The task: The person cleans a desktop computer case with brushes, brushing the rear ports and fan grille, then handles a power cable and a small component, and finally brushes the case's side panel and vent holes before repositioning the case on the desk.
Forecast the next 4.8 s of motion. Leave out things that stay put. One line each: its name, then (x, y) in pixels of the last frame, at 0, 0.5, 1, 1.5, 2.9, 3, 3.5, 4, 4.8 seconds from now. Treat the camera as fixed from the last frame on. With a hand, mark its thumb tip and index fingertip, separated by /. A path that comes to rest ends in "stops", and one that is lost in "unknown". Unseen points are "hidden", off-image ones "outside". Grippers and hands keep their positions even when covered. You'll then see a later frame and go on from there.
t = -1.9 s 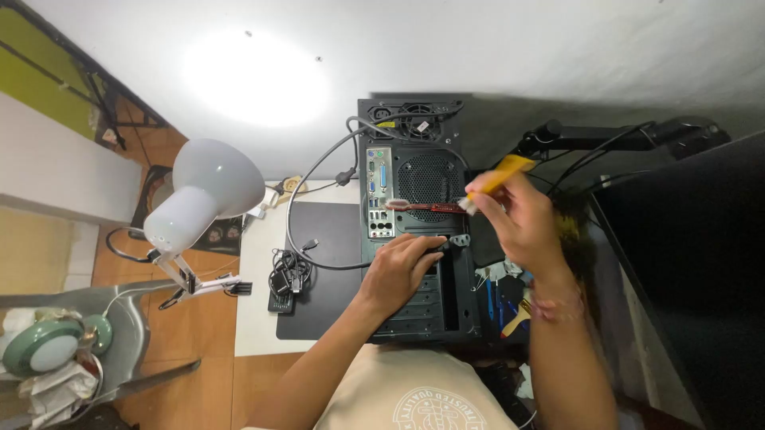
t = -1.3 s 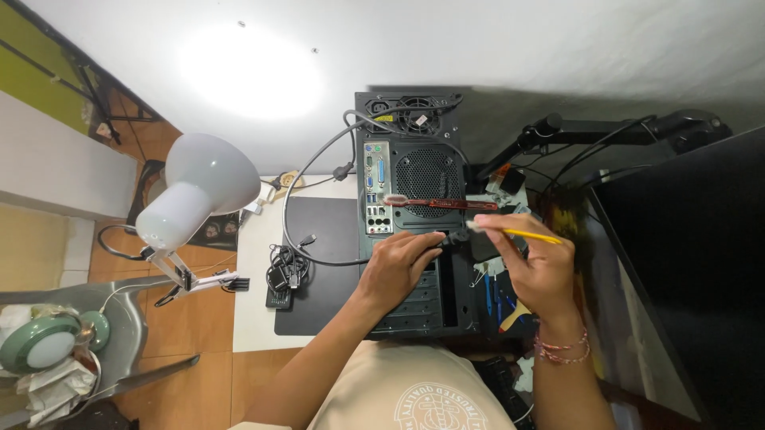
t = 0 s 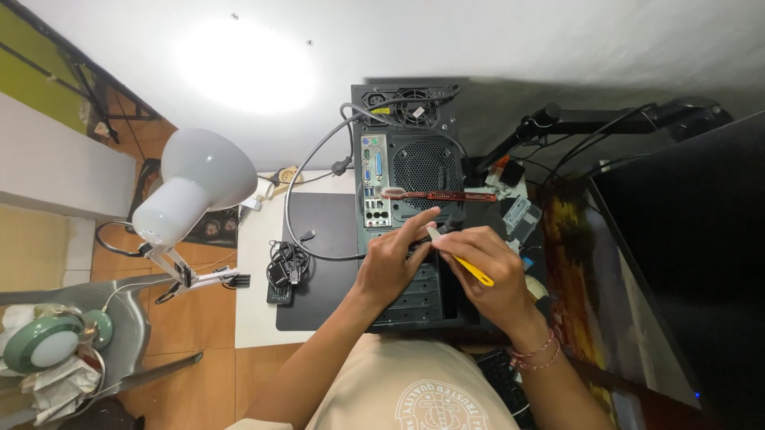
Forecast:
yellow-handled paintbrush: (464, 263) (476, 255) (502, 246) (497, 257) (497, 232) (504, 226) (508, 232) (495, 238) (513, 237)
left hand: (433, 244)/(432, 206) (436, 246)/(433, 211) (438, 241)/(435, 219) (426, 231)/(433, 219) (421, 231)/(426, 221) (418, 229)/(422, 219) (419, 231)/(423, 223) (421, 234)/(424, 224) (440, 249)/(435, 233)
right hand: (445, 255)/(439, 240) (454, 254)/(449, 240) (476, 242)/(472, 229) (477, 241)/(475, 230) (488, 228)/(478, 213) (503, 222)/(493, 208) (509, 229)/(500, 216) (486, 235)/(475, 220) (493, 231)/(495, 211)

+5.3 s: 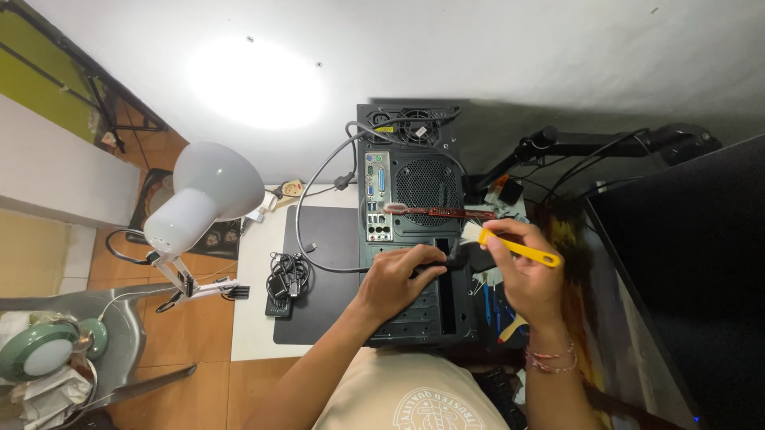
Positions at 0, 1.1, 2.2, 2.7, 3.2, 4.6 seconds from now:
yellow-handled paintbrush: (512, 246) (508, 224) (429, 196) stops
black power cable: (327, 159) (339, 158) (349, 150) (361, 134) (395, 83) (283, 161)
left hand: (444, 271)/(437, 257) (440, 274)/(445, 259) (415, 246)/(411, 238) (400, 242)/(388, 226) (353, 197)/(337, 172) (295, 212)/(286, 200)
right hand: (491, 240)/(490, 225) (499, 225)/(499, 209) (455, 141)/(443, 124) (459, 110)/(466, 101) (436, 55)/(440, 42) (284, 125)/(268, 134)

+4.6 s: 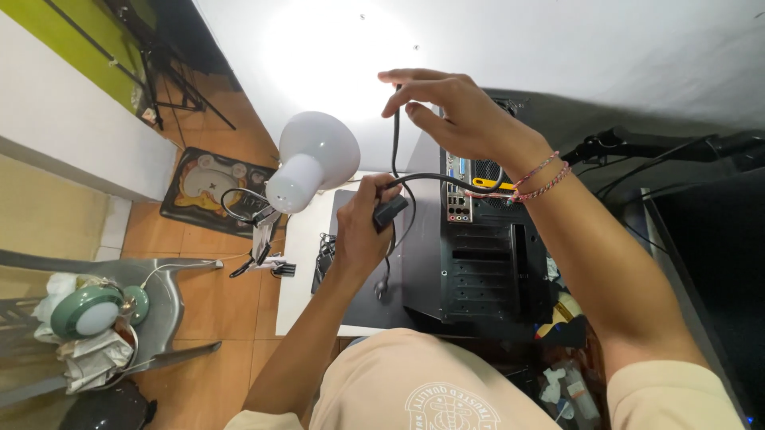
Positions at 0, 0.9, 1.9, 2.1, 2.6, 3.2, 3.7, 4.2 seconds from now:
black power cable: (396, 143) (393, 148) (409, 172) (415, 168) (422, 164) (364, 183) (362, 172) (397, 159)
left hand: (392, 194)/(388, 182) (392, 193)/(388, 186) (362, 220)/(372, 214) (356, 238)/(364, 225) (368, 257)/(367, 250) (383, 261)/(392, 265) (405, 269)/(413, 264) (436, 253)/(438, 253)
right hand: (410, 108)/(391, 116) (403, 271)/(403, 249) (404, 201)/(395, 218) (404, 189)/(395, 208) (410, 179)/(401, 199) (436, 157)/(415, 169) (453, 189)/(431, 201) (442, 293)/(454, 250)

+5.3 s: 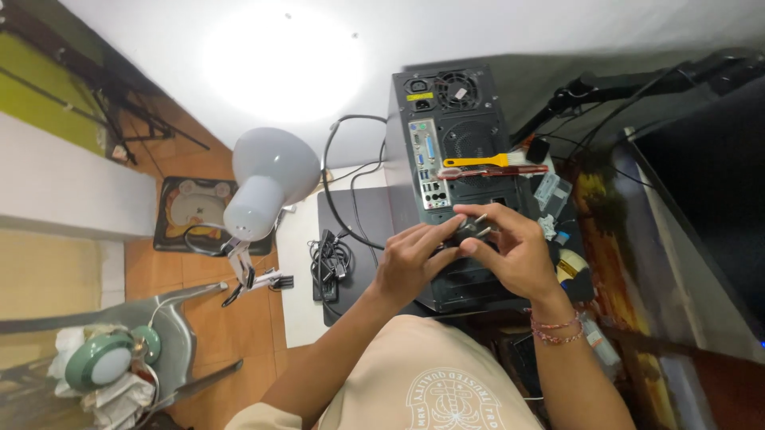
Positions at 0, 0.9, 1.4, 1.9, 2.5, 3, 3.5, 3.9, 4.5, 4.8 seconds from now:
red toothbrush: (494, 171) (494, 171) (494, 171) (494, 171) (494, 171) (494, 173) (539, 201) (544, 200) (551, 197) (540, 203)
black power cable: (325, 179) (364, 233) (379, 234) (375, 193) (373, 230) (388, 243) (383, 249) (387, 245) (391, 244) (397, 243)
left hand: (461, 251)/(457, 217) (483, 280)/(475, 273) (475, 285)/(455, 275) (471, 261)/(456, 240) (513, 225)/(498, 207) (515, 227)/(499, 197) (505, 228)/(488, 194) (512, 228)/(489, 191) (510, 228)/(492, 190) (507, 230)/(500, 185)
right hand: (460, 249)/(459, 212) (556, 253)/(541, 232) (562, 235)/(537, 225) (526, 223)/(483, 229) (526, 207)/(517, 198) (505, 179)/(506, 171) (543, 201)/(547, 193) (548, 206)/(553, 195) (555, 192)/(561, 179) (540, 202)/(547, 189)

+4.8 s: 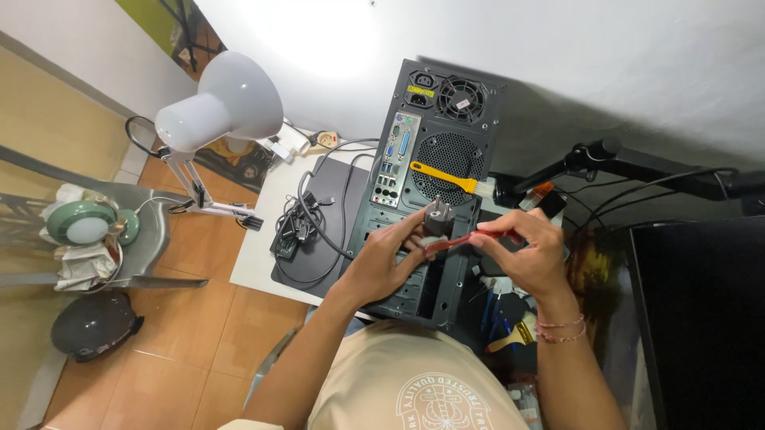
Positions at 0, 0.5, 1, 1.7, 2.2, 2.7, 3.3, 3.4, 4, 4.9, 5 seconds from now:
red toothbrush: (472, 238) (477, 236) (468, 246) (484, 232) (478, 227) (466, 229) (505, 218) (503, 222) (501, 237) (493, 241) (501, 236)
black power cable: (310, 217) (308, 222) (307, 224) (308, 223) (305, 219) (307, 218) (308, 223) (311, 221) (303, 229) (308, 236) (307, 238)
left hand: (425, 250)/(435, 203) (436, 256)/(432, 204) (437, 257)/(440, 205) (437, 250)/(436, 206) (435, 247)/(432, 203) (434, 244)/(427, 202) (442, 256)/(434, 220) (446, 259)/(438, 227) (445, 268)/(446, 234) stops
right hand: (472, 237)/(485, 228) (478, 238)/(489, 230) (484, 244)/(483, 242) (493, 224)/(497, 227) (487, 223)/(489, 226) (478, 226)/(482, 224) (520, 220)/(520, 218) (516, 222)/(517, 217) (509, 243)/(510, 227) (502, 244)/(506, 234) (505, 242)/(511, 235)

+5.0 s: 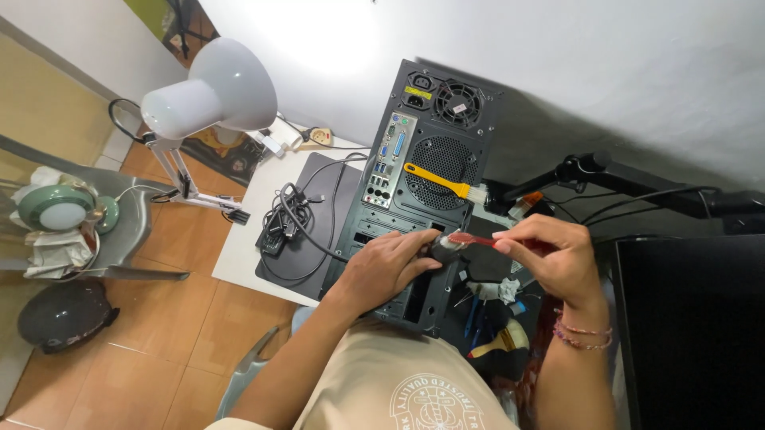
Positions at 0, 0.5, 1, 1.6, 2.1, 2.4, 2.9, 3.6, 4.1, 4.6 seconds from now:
yellow-handled paintbrush: (446, 182) (446, 182) (446, 182) (446, 182) (446, 182) (446, 182) (435, 182) (494, 206) (500, 208) (502, 221)
red toothbrush: (491, 241) (491, 243) (490, 238) (476, 228) (455, 150) stops
left hand: (437, 266)/(435, 234) (433, 264)/(432, 233) (430, 263)/(430, 229) (429, 257)/(428, 225) (432, 253)/(428, 222) (432, 252)/(428, 221) (434, 251)/(427, 221) (431, 248)/(425, 216) (432, 251)/(426, 219) (430, 253)/(426, 223)
right hand: (496, 248)/(502, 242) (494, 249)/(500, 242) (494, 243)/(499, 234) (490, 231)/(492, 231) (469, 158)/(466, 142) (447, 166)/(448, 150) (445, 189)/(449, 180) (491, 209)/(500, 198) (495, 208)/(503, 197) (496, 219)/(502, 209)

